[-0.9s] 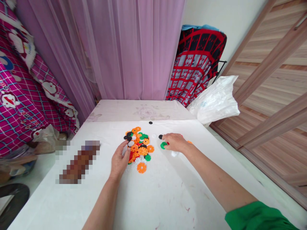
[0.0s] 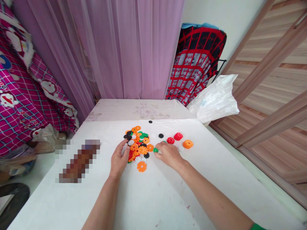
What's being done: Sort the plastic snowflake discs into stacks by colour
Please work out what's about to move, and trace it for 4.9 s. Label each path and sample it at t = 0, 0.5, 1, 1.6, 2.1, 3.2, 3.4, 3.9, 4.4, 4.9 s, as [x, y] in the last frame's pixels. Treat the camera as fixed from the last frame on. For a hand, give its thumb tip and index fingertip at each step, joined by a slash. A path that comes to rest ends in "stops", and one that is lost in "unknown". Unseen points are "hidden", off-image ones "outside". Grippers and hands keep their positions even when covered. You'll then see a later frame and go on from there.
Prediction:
green snowflake disc: [156, 150] [165, 142] [164, 144] [164, 144] [164, 144] hidden hidden hidden hidden hidden
green snowflake disc: [144, 135] [144, 135] [144, 135] [143, 134] [150, 132] [164, 143] [164, 143] [164, 142] hidden hidden
green snowflake disc: hidden hidden hidden hidden [149, 138] [149, 138] [149, 138] [149, 138] [149, 138] [164, 138]
right hand: [158, 152]/[158, 151] [167, 144]/[166, 143] [163, 136]/[160, 136] [145, 137]/[145, 137] [153, 132]/[153, 135] [165, 145]/[164, 139] [163, 145]/[165, 141] [163, 143]/[166, 140] [151, 141]/[150, 138] [167, 141]/[164, 138]

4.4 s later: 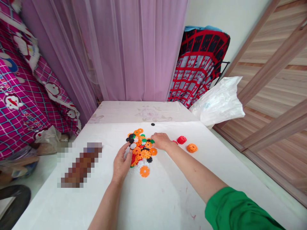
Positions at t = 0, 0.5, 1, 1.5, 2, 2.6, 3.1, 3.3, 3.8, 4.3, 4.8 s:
green snowflake disc: [152, 141] [168, 141] [167, 146] [167, 147] [167, 148] hidden hidden hidden hidden hidden hidden
green snowflake disc: [144, 141] [144, 141] [144, 141] [144, 140] [152, 136] [168, 145] [166, 149] hidden hidden hidden hidden
right hand: [154, 144]/[152, 141] [170, 145]/[167, 141] [171, 148]/[168, 143] [146, 142]/[145, 139] [153, 139]/[151, 135] [171, 147]/[166, 140] [156, 140]/[152, 139] [144, 144]/[139, 144] [144, 145]/[140, 140] [148, 143]/[146, 142] [145, 145]/[144, 143]

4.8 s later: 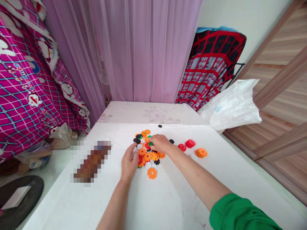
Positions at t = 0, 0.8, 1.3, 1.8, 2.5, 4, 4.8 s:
green snowflake disc: [151, 144] [175, 148] [175, 151] hidden hidden hidden hidden
green snowflake disc: [150, 137] [150, 137] [150, 137] [150, 137] [175, 144] [175, 149] [175, 149]
orange snowflake disc: [152, 172] [152, 172] [152, 172] [152, 172] [152, 172] [152, 172] [160, 177]
left hand: [137, 151]/[136, 144] [137, 150]/[135, 144] [136, 150]/[134, 144] [136, 150]/[134, 144] [136, 149]/[134, 143] [147, 176]/[145, 166] [137, 171]/[141, 164]
right hand: [152, 146]/[151, 144] [179, 150]/[174, 147] [163, 138]/[158, 136] [152, 140]/[150, 138] [179, 147]/[175, 144] [168, 171]/[165, 171] [157, 182]/[158, 172]

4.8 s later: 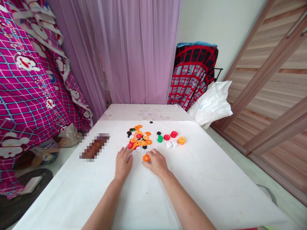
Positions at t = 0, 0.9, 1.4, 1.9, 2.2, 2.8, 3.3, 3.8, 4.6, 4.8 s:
orange snowflake disc: [146, 158] [182, 139] [182, 139] [182, 139] [182, 139] hidden hidden hidden hidden hidden
orange snowflake disc: [149, 142] [149, 142] [149, 142] [149, 142] [149, 142] [168, 139] [184, 137] stops
orange snowflake disc: hidden hidden hidden hidden hidden [145, 143] [145, 143] [145, 143] [145, 142] [160, 136]
right hand: [144, 162]/[146, 156] [178, 142]/[184, 135] [182, 140]/[187, 133] [176, 144]/[173, 142] [150, 147]/[148, 141] [167, 141]/[169, 137] [184, 140]/[186, 137] [163, 145]/[160, 146] [145, 145]/[146, 135] [161, 140]/[162, 132]

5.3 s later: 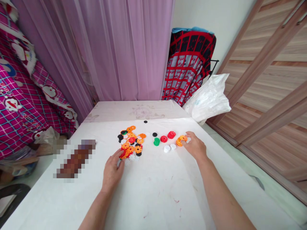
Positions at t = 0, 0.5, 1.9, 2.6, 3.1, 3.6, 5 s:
orange snowflake disc: [138, 149] [138, 149] [182, 137] [180, 139] [179, 140] [180, 141] [181, 142]
left hand: [122, 159]/[124, 152] [122, 159]/[124, 152] [122, 159]/[124, 152] [122, 159]/[123, 152] [121, 160]/[123, 152] [123, 159]/[125, 152] [115, 157]/[115, 153]
right hand: [183, 140]/[185, 133] [174, 144]/[172, 142] [184, 139]/[184, 137] [181, 144]/[176, 137] [177, 145]/[175, 139] [180, 141]/[177, 135] [150, 164]/[147, 166]

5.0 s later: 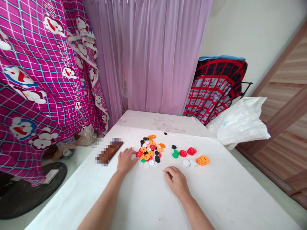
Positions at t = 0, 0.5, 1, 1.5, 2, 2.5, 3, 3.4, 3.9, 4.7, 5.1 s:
red snowflake disc: [139, 154] [139, 154] [153, 159] [168, 158] [188, 152] [189, 151] [191, 149] [191, 149] [191, 149] [191, 149] hidden
red snowflake disc: [153, 147] [153, 147] [153, 147] [153, 147] [153, 147] [153, 147] [153, 147] [153, 147] [153, 147] [166, 153] [191, 150]
left hand: [137, 158]/[136, 154] [139, 157]/[139, 153] [151, 158]/[149, 161] [152, 158]/[150, 162] [150, 157]/[149, 160] [135, 148]/[136, 148] [141, 156]/[144, 154] [143, 160]/[146, 155] [143, 160]/[143, 153] stops
right hand: [168, 173]/[164, 174] [167, 173]/[164, 174] [159, 167]/[159, 156] [169, 159]/[170, 152] [188, 155]/[185, 149] [188, 152]/[185, 148] [152, 162]/[148, 158] [155, 163]/[154, 162] [147, 160]/[149, 156] [168, 156]/[169, 149] [190, 151]/[191, 148]

